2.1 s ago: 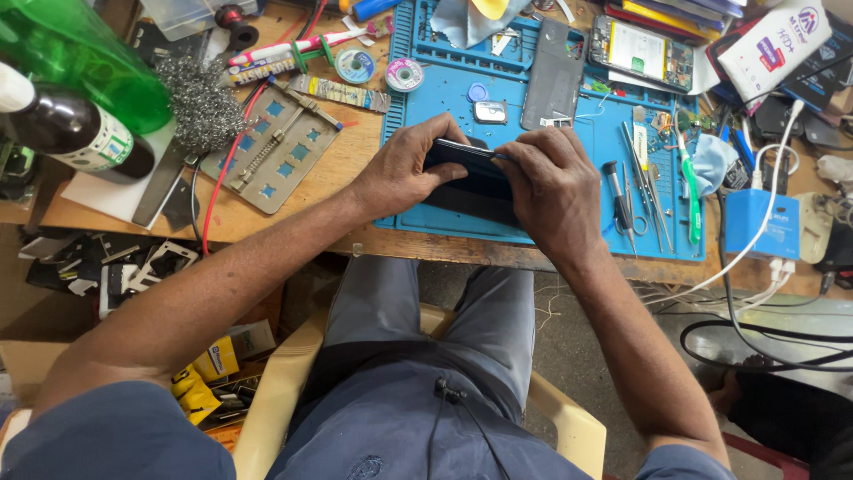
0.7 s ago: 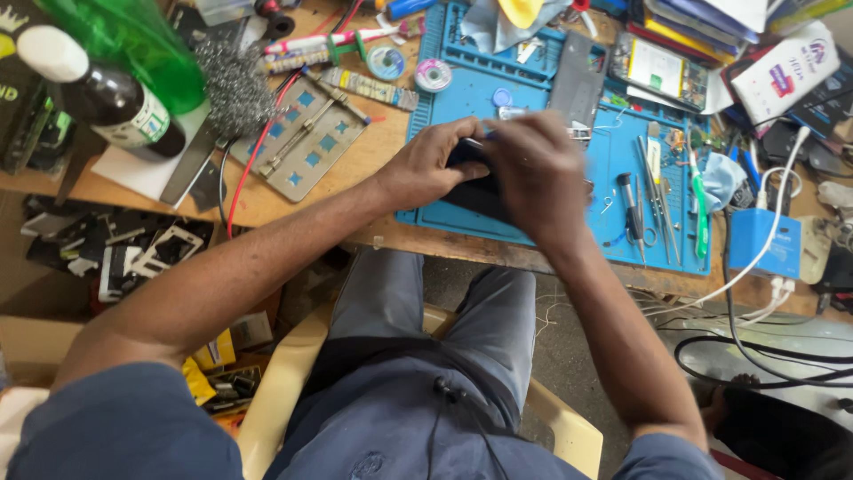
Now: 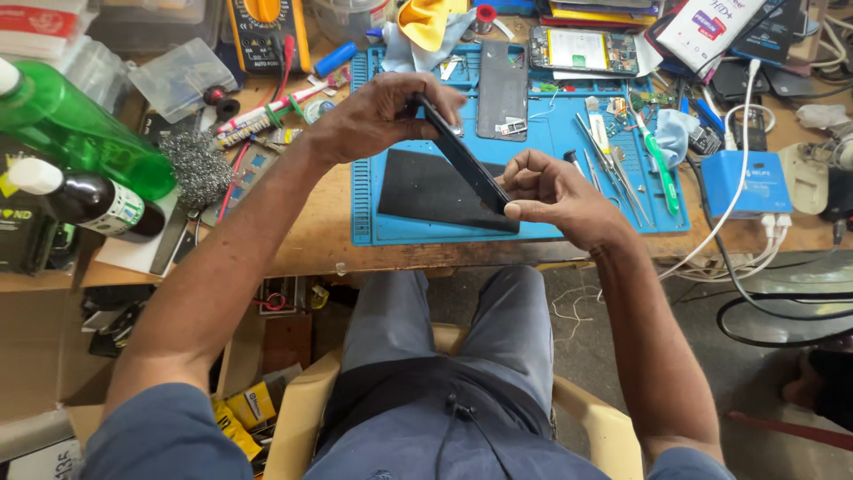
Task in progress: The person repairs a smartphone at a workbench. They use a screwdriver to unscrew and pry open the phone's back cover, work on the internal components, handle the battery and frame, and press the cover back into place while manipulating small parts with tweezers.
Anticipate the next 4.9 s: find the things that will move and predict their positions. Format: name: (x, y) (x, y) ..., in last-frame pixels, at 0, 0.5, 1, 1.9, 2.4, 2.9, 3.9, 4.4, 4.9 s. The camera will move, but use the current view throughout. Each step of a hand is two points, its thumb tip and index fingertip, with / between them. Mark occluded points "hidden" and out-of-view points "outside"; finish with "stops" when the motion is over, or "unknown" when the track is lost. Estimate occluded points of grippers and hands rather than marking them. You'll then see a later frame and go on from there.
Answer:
black smartphone: (462, 156) (461, 126) (462, 134) (455, 139) (458, 141) (457, 141) (457, 126) (468, 132) (451, 126)
left hand: (438, 136)/(450, 107) (464, 153)/(443, 81) (464, 159)/(442, 75) (475, 171)/(438, 71) (477, 174)/(446, 76) (477, 178)/(446, 75) (468, 179)/(448, 70) (469, 181)/(462, 87) (457, 162)/(437, 62)
right hand: (508, 210)/(507, 182) (482, 193)/(494, 162) (485, 179)/(492, 147) (478, 134)/(480, 56) (480, 119)/(472, 49) (480, 105)/(470, 58) (497, 109)/(486, 85) (508, 125)/(496, 93) (473, 155)/(489, 82)

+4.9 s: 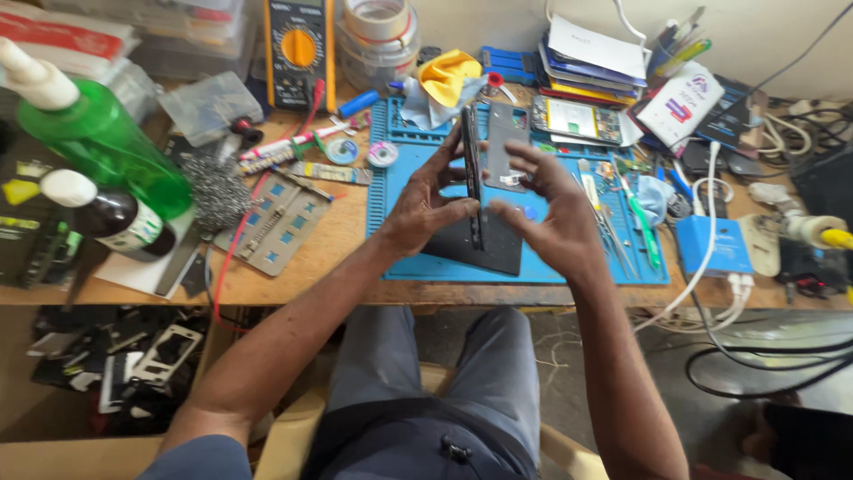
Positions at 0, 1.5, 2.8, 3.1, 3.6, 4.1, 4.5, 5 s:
black smartphone: (473, 177) (450, 182) (459, 195) (442, 167) (440, 167) (440, 170) (443, 171) (444, 176)
left hand: (476, 210)/(465, 121) (404, 142)/(472, 145) (435, 159)/(492, 166) (440, 162)/(451, 128) (451, 168)/(422, 111) (462, 176)/(416, 114) (464, 178)/(412, 120) (467, 180)/(416, 124)
right hand: (493, 205)/(512, 143) (487, 229)/(518, 186) (507, 197)/(499, 141) (487, 183)/(490, 146) (460, 206)/(452, 197) (462, 210)/(455, 201) (468, 221)/(459, 196) (464, 236)/(458, 198)

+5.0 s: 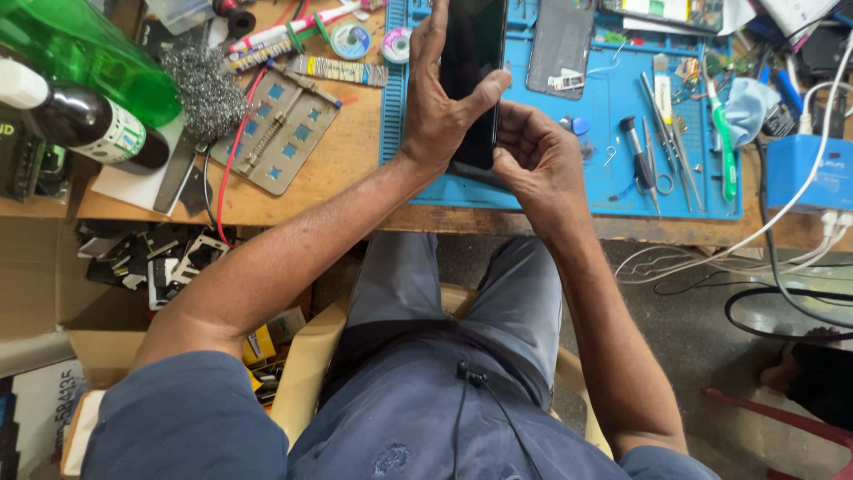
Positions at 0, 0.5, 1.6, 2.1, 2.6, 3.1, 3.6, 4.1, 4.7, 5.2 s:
black smartphone: (476, 73) (452, 69) (449, 67) (494, 91) (530, 109) (552, 105) (550, 105) (553, 110) stops
blue plastic pry pick: (580, 125) (580, 125) (524, 139) (548, 141) (576, 142) (609, 144) (603, 133) (639, 135) (616, 139) (613, 134)
left hand: (505, 79)/outside (467, 63)/outside (461, 42)/outside (451, 64)/(440, 54) (530, 154)/(533, 47) (552, 155)/(552, 33) (550, 154)/(545, 44) (561, 145)/(550, 52) stops
right hand: (495, 152)/(492, 104) (578, 127)/(580, 91) (526, 143)/(528, 132) (526, 129)/(536, 107) (565, 150)/(573, 125) (606, 150)/(621, 132) (599, 141)/(613, 133) (632, 137)/(645, 127) (616, 145)/(632, 126) (607, 144)/(629, 123)

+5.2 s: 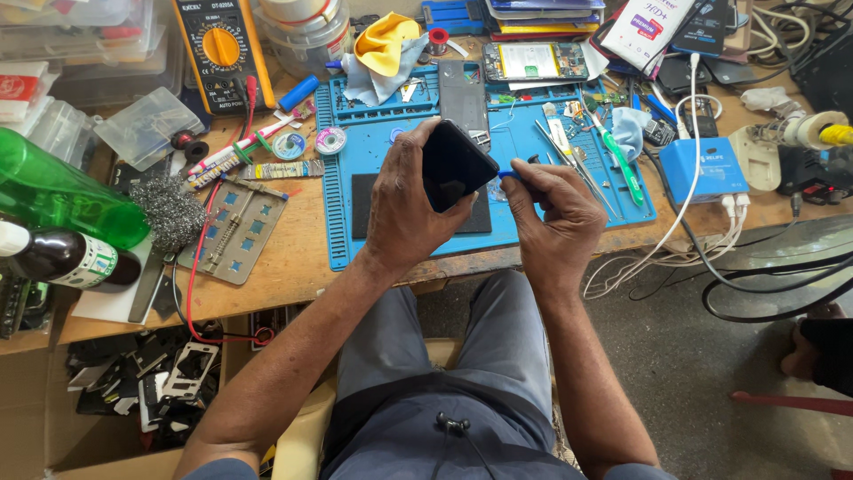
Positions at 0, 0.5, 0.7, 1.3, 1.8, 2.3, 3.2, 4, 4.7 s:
black smartphone: (456, 165) (463, 167) (463, 170) (464, 174) (369, 148) (363, 163) (367, 169) (375, 170) (386, 175)
black phone inner frame: hidden hidden hidden hidden (367, 146) (351, 164) (376, 160) (464, 78) (439, 94)
blue plastic pry pick: (507, 173) (513, 174) (511, 172) (517, 170) (518, 183) (519, 193) stops
left hand: (474, 194)/(435, 122) (477, 192)/(444, 130) (477, 194)/(447, 132) (476, 197)/(447, 135) (344, 138)/(347, 89) (274, 146)/(346, 88) (281, 149)/(351, 97) (285, 142)/(361, 93) (308, 140)/(380, 105)
right hand: (505, 182)/(515, 162) (510, 180)/(519, 172) (509, 178)/(516, 170) (525, 172)/(530, 161) (442, 207)/(454, 175) (390, 230)/(417, 171) (421, 206)/(438, 160) (519, 109)/(489, 99) (479, 129)/(475, 118)

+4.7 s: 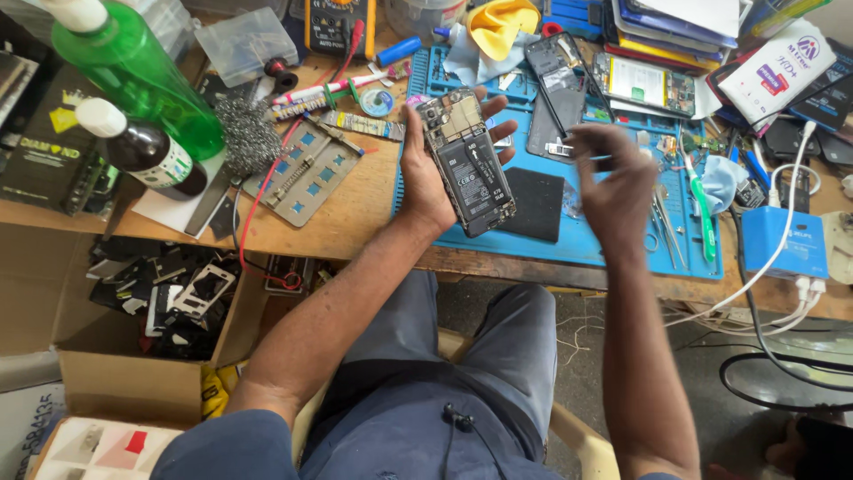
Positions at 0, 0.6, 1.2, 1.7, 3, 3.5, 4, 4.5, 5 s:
black smartphone: (467, 161) (481, 181) (482, 181) (473, 162) (482, 206) (485, 201) (486, 202) (504, 210) (503, 209)
left hand: (403, 104)/(483, 88) (441, 112)/(501, 123) (439, 115)/(511, 123) (415, 119)/(451, 92) (434, 207)/(440, 135) (434, 214)/(447, 143) (437, 208)/(453, 148) (502, 239)/(523, 202) (506, 243)/(530, 191)
right hand: (576, 141)/(576, 129) (521, 163)/(504, 119) (531, 158)/(526, 101) (486, 231)/(523, 161) (498, 181)/(442, 159) (498, 163)/(462, 150) (568, 206)/(564, 188) (589, 236)/(585, 213) (593, 243)/(587, 216)

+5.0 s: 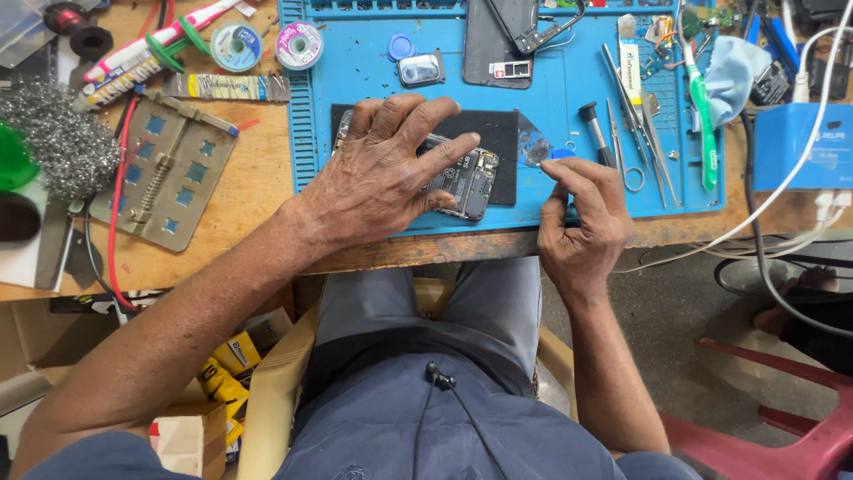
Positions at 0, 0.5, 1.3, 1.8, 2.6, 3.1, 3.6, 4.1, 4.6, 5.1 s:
black smartphone: (440, 171) (439, 171) (440, 170) (423, 170) (422, 173) (422, 170) (419, 166) (422, 169) (445, 172) (442, 181)
left hand: (449, 214)/(471, 142) (452, 213)/(469, 159) (440, 185)/(457, 123) (427, 153)/(422, 119) (429, 128)/(415, 123) (422, 102)/(418, 105) (370, 119)/(386, 115) (383, 152)/(416, 122) (456, 210)/(464, 144) (441, 219)/(470, 161)
right hand: (560, 191)/(549, 164) (557, 195)/(546, 165) (527, 174)/(519, 145) (532, 167)/(526, 138) (534, 169)/(526, 140) (536, 169)/(527, 141) (539, 168)/(531, 142) (540, 167)/(528, 137) (530, 181)/(514, 149) (519, 189)/(492, 155)

